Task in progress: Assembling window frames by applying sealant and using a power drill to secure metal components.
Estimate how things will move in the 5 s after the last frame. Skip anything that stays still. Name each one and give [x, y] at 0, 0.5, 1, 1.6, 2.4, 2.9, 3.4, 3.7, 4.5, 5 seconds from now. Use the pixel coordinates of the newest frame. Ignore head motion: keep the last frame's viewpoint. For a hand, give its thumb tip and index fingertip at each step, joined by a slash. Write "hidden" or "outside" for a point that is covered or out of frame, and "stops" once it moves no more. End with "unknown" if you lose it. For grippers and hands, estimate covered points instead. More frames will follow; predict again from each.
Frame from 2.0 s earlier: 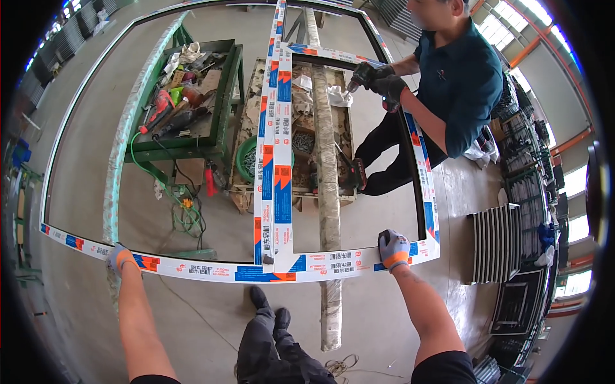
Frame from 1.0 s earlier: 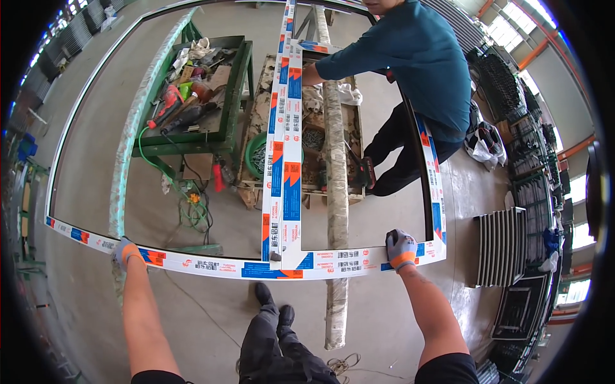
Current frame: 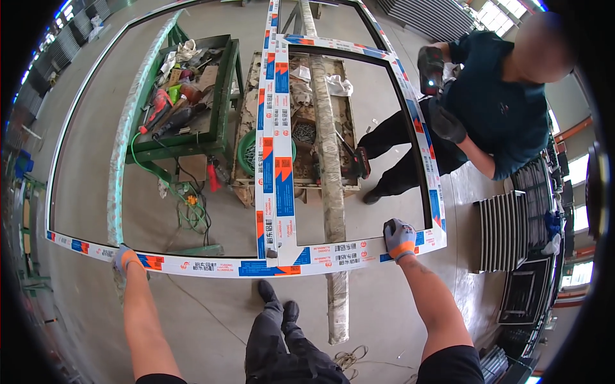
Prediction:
right hand: [397, 229]/[397, 230] [396, 226]/[398, 228] [400, 223]/[401, 225] [324, 232]/[327, 229] [320, 229]/[326, 229] [319, 228]/[325, 229] unknown

